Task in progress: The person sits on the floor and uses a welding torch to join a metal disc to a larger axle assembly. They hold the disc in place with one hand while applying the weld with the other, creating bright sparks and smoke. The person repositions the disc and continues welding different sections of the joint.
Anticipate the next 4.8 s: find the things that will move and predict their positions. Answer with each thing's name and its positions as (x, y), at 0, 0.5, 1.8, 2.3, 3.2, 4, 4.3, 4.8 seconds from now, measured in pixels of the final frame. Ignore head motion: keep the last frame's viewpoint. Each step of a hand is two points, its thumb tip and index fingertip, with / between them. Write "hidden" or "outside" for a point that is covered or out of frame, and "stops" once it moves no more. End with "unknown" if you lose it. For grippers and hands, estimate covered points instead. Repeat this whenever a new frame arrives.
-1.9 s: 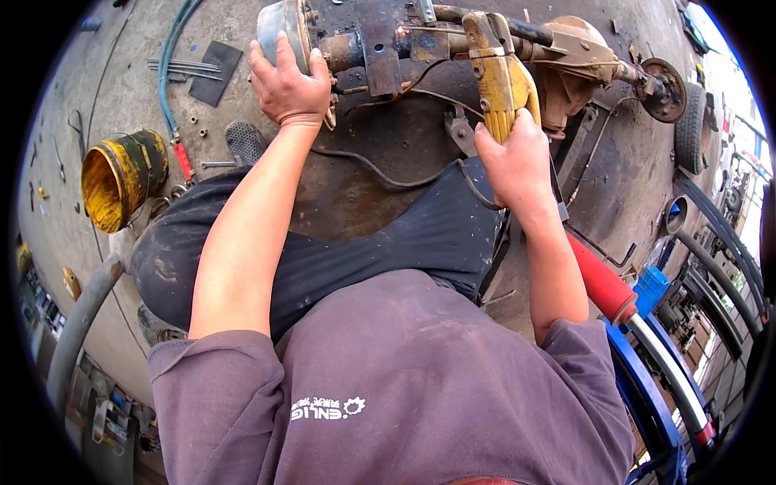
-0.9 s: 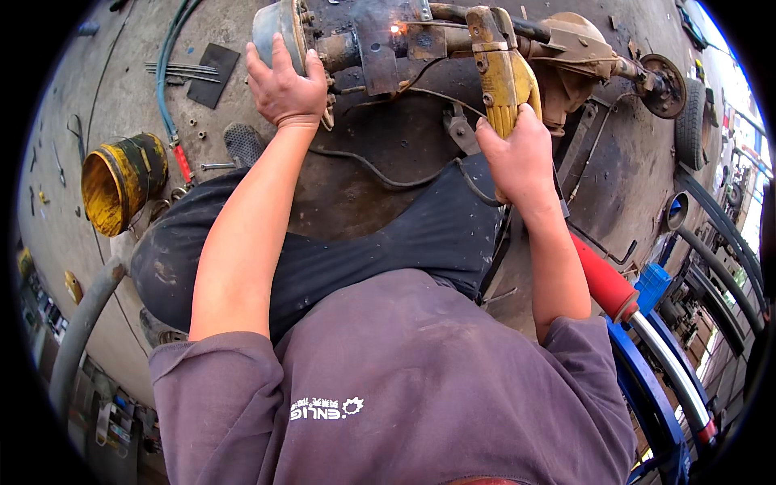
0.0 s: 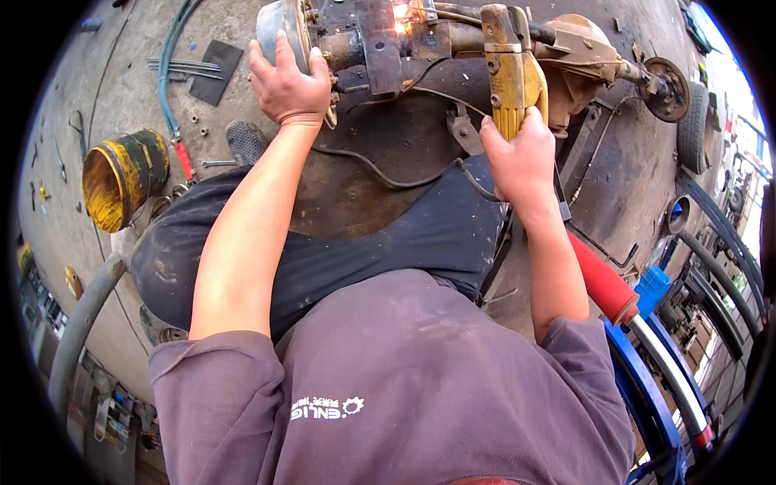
yellow welding electrode holder with rod: (510, 75) (497, 74) (492, 68) (497, 67) (491, 65) (486, 64) (484, 62) (496, 70)
rusty axle assembly with brake drums: (456, 41) (450, 40) (446, 39) (449, 38) (448, 41) (442, 38) (440, 40) (449, 38)

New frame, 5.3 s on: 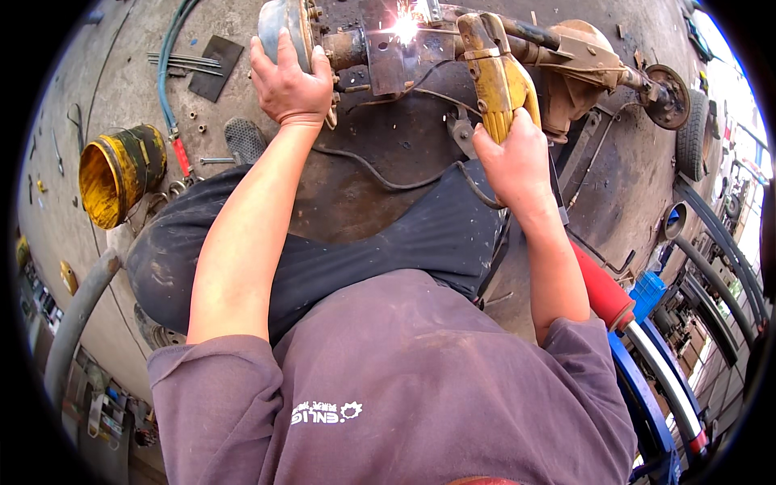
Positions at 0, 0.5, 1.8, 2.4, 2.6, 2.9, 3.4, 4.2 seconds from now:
yellow welding electrode holder with rod: (495, 80) (500, 81) (509, 142) (504, 164) (501, 158) (502, 155) (510, 162) (506, 171)
rusty axle assembly with brake drums: (449, 44) (456, 43) (484, 41) (459, 44) (451, 44) (459, 41) (479, 42) (475, 7)
left hand: (319, 50)/(286, 30) (321, 49)/(286, 30) (314, 51)/(278, 31) (278, 55)/(246, 42) (275, 56)/(241, 43) (279, 57)/(247, 42) (301, 45)/(261, 29) outside
right hand: (480, 127)/(502, 123) (482, 127)/(504, 127) (476, 160)/(484, 159) (474, 176)/(477, 170) (474, 173)/(476, 166) (477, 167)/(479, 161) (483, 166)/(487, 162) (480, 176)/(485, 173)

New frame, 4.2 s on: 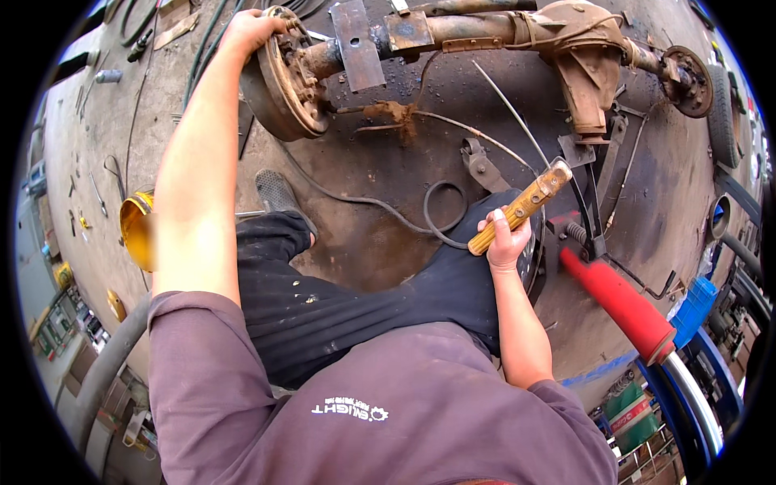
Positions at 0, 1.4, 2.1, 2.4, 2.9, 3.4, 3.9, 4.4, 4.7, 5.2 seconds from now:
yellow welding electrode holder with rod: (526, 204) (518, 199) (515, 198) (481, 180) (442, 159) (402, 133) (380, 98) (385, 80) (377, 68) (367, 63)
rusty axle assembly with brake drums: (467, 30) (460, 16) (434, 18) (396, 0) outside outside outside outside stops
left hand: (282, 30)/(275, 23) outside outside unknown
right hand: (498, 213)/(504, 209) (492, 213)/(497, 208) (493, 207)/(499, 202) (455, 192)/(463, 187) (405, 171)/(416, 166) (366, 151)/(377, 150) (357, 119)/(368, 120) (355, 101)/(366, 102) (347, 89)/(359, 91) (341, 84)/(353, 87)

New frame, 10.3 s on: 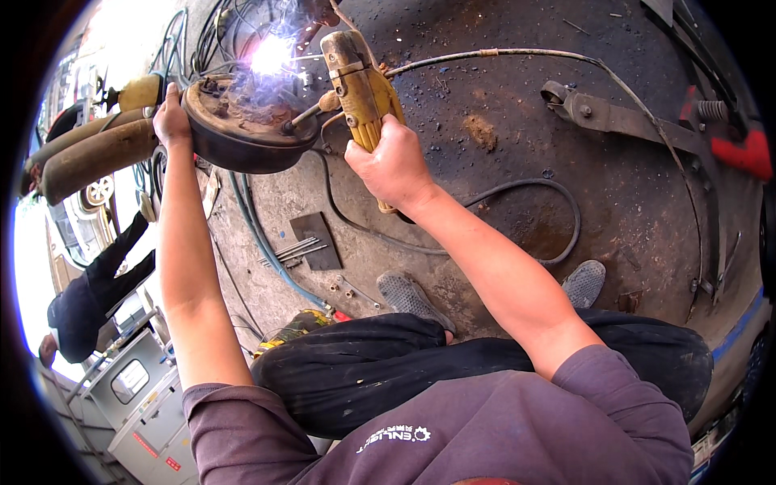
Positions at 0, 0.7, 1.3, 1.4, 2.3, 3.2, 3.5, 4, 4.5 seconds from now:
yellow welding electrode holder with rod: (360, 99) (358, 102) (360, 100) (360, 100) (358, 103) (388, 106) (408, 113) (372, 103) (363, 102)
right hand: (354, 143)/(370, 136) (352, 145)/(368, 138) (352, 143)/(372, 136) (353, 143)/(371, 136) (352, 145)/(370, 139) (373, 150)/(386, 142) (390, 159)/(404, 146) (362, 144)/(378, 136) (354, 143)/(370, 134)

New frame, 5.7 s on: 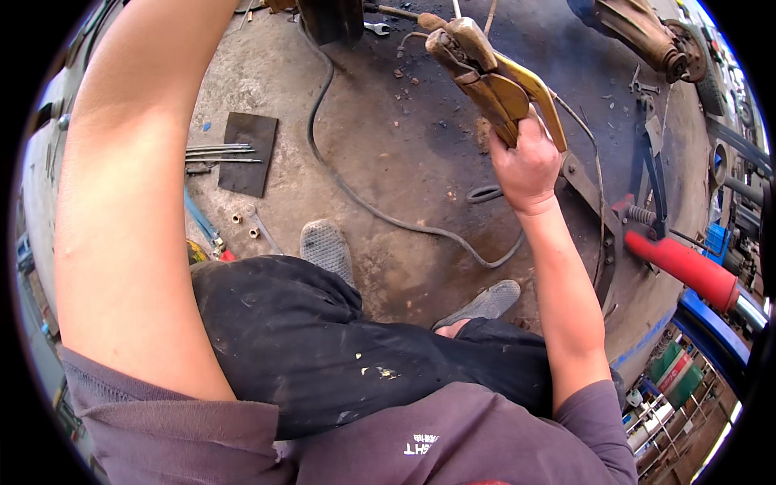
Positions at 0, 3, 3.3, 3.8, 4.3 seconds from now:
yellow welding electrode holder with rod: (495, 87) (479, 20) stops
rusty axle assembly with brake drums: (624, 22) outside outside stops
right hand: (494, 131)/(516, 102) (477, 56)/(494, 29) stops

